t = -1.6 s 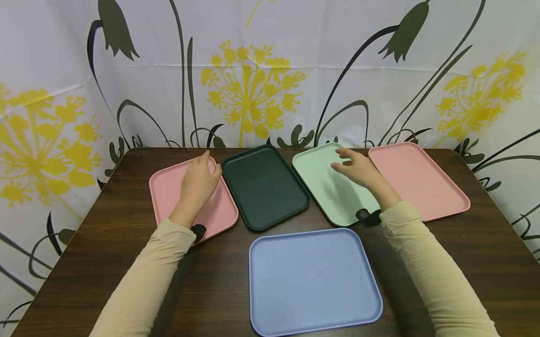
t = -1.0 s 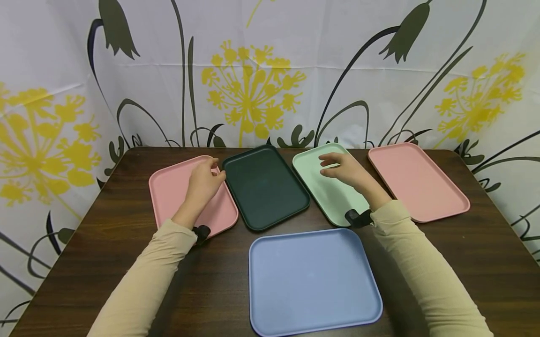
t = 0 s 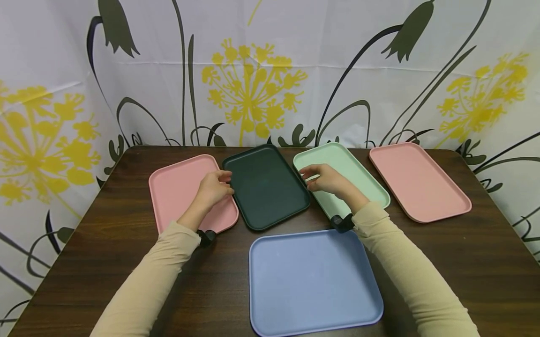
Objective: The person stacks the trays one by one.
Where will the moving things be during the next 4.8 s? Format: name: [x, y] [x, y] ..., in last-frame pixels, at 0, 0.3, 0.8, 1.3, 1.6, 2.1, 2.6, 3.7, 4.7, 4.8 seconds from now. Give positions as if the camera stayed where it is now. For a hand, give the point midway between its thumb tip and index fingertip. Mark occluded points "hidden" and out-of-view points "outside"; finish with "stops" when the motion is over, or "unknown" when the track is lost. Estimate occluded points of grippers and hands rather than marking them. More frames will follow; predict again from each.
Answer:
right hand: [294, 180] [291, 181] [291, 183] [291, 183] [291, 183] [292, 184] [291, 186] [288, 190] stops

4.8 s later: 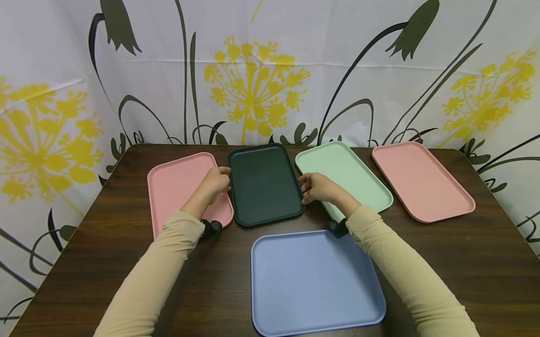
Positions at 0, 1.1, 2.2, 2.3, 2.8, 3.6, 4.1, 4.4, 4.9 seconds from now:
right hand: [290, 190] [289, 189] [290, 190] [290, 190] [291, 190] [291, 190] [292, 190] [295, 185] [309, 171]

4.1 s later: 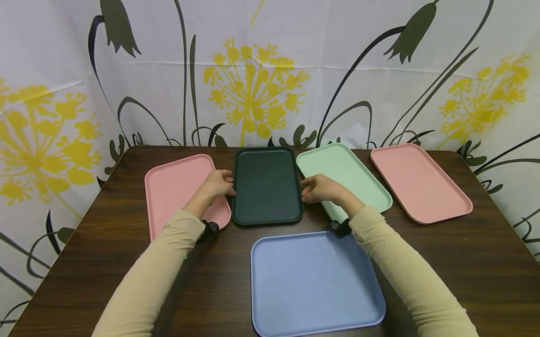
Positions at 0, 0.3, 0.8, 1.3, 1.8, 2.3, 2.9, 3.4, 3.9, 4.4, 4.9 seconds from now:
right hand: [291, 192] [295, 187] [309, 173] [336, 162] [359, 166] [363, 170] [366, 174] [363, 176] [363, 179] stops

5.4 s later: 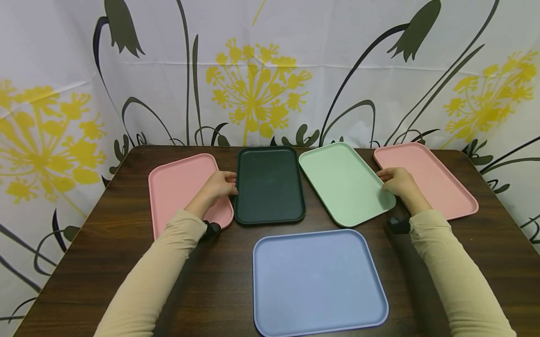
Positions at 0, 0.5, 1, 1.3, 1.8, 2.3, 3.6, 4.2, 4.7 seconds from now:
mint green tray: [347, 183] [346, 184] [347, 183] [347, 183] [348, 182] [347, 182] [348, 172] [339, 170] [330, 169]
right hand: [367, 182] [368, 181] [368, 177] [367, 177] [368, 175] [367, 176] [366, 173] [357, 171] [349, 171]

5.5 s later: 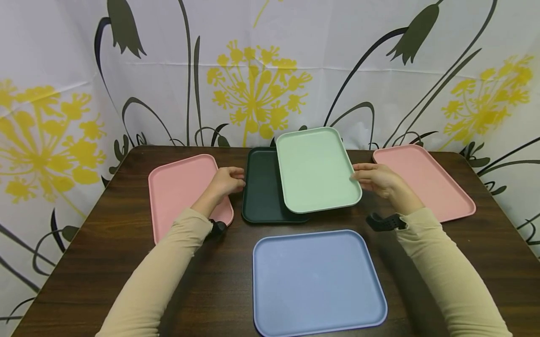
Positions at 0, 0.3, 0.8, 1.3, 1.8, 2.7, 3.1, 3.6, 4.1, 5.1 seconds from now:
mint green tray: [318, 168] [313, 169] [305, 168] [299, 172] [295, 173] [288, 173] [285, 174] [283, 175] stops
left hand: [235, 176] [238, 170] [243, 168] [245, 169] [248, 170] [245, 173] [242, 174] [241, 174] stops
right hand: [337, 172] [332, 173] [326, 174] [320, 176] [315, 177] [309, 181] [306, 182] [305, 182] [304, 185] [302, 187]

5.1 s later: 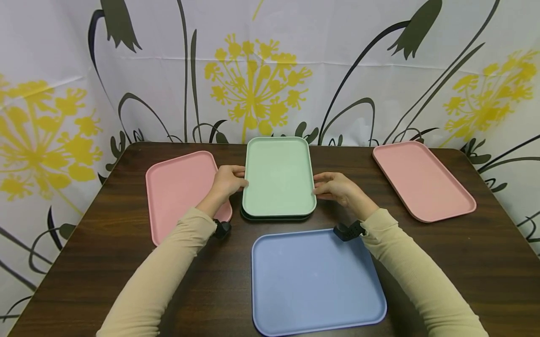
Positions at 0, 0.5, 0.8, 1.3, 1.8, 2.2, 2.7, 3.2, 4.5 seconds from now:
right hand: [301, 185] [301, 186] [300, 187] [299, 187] [299, 185] [299, 184] [302, 183] [306, 183] [326, 170]

